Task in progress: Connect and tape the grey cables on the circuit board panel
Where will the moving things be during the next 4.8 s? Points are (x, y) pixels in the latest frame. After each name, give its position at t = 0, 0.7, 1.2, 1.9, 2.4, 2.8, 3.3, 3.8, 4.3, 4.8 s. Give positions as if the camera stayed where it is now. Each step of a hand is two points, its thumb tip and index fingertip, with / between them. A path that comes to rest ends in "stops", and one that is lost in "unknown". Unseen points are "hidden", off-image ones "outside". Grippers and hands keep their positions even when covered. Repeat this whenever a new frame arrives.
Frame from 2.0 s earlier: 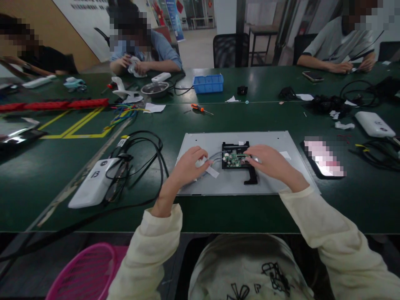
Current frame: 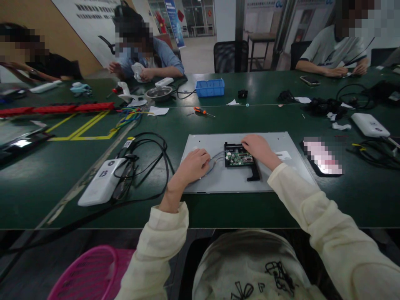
small white tape piece: (243, 143) (258, 144) (260, 143) (260, 143) (260, 143) (260, 143) (260, 143) (260, 143) (256, 142) (261, 142)
left hand: (207, 163)/(209, 164) (208, 162)/(209, 164) (208, 158)/(213, 155) (226, 171)/(227, 152) (225, 172)/(228, 153) (238, 151)/(235, 135) (235, 149)/(233, 139) stops
right hand: (243, 143)/(242, 146) (264, 146)/(259, 145) (266, 146)/(262, 142) (247, 167)/(242, 153) (248, 167)/(243, 154) (248, 166)/(243, 155) (247, 162)/(242, 153) (259, 142)/(259, 137) (258, 141)/(255, 142) (266, 142)/(264, 138)

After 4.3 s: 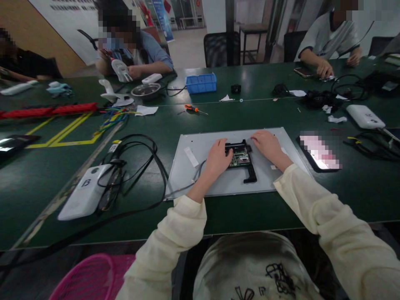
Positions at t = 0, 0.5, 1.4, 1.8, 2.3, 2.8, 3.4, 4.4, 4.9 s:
small white tape piece: (252, 140) (257, 140) (258, 138) (240, 136) hidden hidden (228, 142) stops
short white tape strip: (282, 152) (282, 152) (282, 152) (282, 152) (282, 152) (282, 152) (276, 147) (258, 154) (254, 157)
left hand: (231, 149)/(228, 139) (230, 146)/(227, 138) (226, 146)/(225, 138) (223, 151)/(224, 139) (224, 151)/(224, 140) (224, 151)/(224, 140) (227, 151)/(232, 141) (241, 160)/(247, 155) (248, 164)/(252, 154)
right hand: (254, 139)/(251, 140) (262, 140)/(260, 135) (258, 138)/(256, 138) (241, 138)/(237, 138) (230, 143)/(227, 145) (232, 147)/(226, 144) (275, 144)/(271, 140) (260, 153)/(257, 154) (254, 156)/(252, 153)

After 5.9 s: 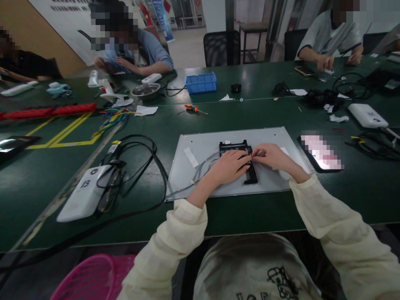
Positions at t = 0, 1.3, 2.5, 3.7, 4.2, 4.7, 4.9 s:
long white tape strip: (191, 157) (195, 159) (204, 170) (210, 174) (209, 173) stops
left hand: (249, 166)/(253, 160) (189, 152)/(193, 150) (201, 163)/(201, 161) (210, 173)/(204, 171) (206, 172)/(201, 172) (198, 168)/(197, 170) (199, 167)/(197, 170)
right hand: (254, 158)/(253, 159) (256, 152)/(253, 152) (218, 205)/(210, 183) (220, 200)/(213, 189) stops

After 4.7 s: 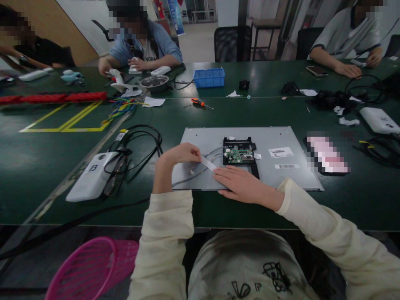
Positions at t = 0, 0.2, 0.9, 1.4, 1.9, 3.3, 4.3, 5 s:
long white tape strip: (209, 164) (209, 164) (210, 164) (210, 156) (204, 149) (194, 146) stops
short white tape strip: (258, 156) (258, 156) (256, 155) (258, 153) (260, 153) (286, 151) stops
left hand: (201, 160)/(199, 163) (201, 160)/(199, 163) (206, 151)/(203, 148) (201, 149)/(202, 149) (194, 139)/(195, 136) (235, 152)/(232, 137) (236, 140)/(236, 137) (236, 139)/(237, 135)
right hand: (220, 193)/(213, 179) (220, 193)/(214, 180) (256, 149)/(250, 145) (258, 155)/(257, 151) (263, 153)/(261, 151) (247, 162)/(243, 143) stops

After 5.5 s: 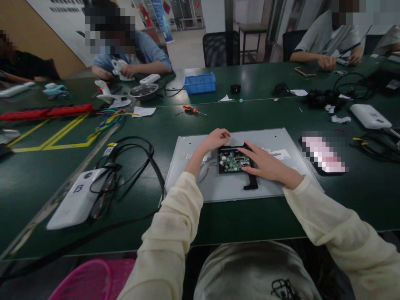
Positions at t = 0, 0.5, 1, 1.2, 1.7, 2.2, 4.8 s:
right hand: (243, 170)/(238, 149) (244, 170)/(239, 149) (244, 171)/(239, 151) (244, 171)/(238, 151) (249, 160)/(245, 142) (265, 151)/(260, 146) (252, 153)/(246, 142)

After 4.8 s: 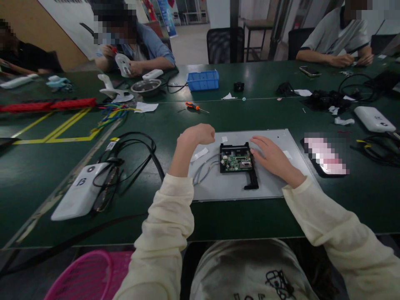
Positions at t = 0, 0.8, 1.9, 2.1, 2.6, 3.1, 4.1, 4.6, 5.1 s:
small white tape piece: (224, 139) (224, 139) (224, 139) (224, 139) (227, 138) (237, 138) (240, 144) stops
short white tape strip: (288, 155) (288, 155) (288, 155) (288, 155) (288, 155) (288, 155) (274, 153) (267, 153) (261, 155)
right hand: (253, 152)/(247, 141) (245, 169)/(239, 146) (264, 147)/(261, 144) (255, 139)/(251, 138) (227, 141)/(225, 139) (236, 137)/(237, 139) (264, 143)/(260, 140) (272, 152)/(270, 149) (265, 154)/(263, 153)

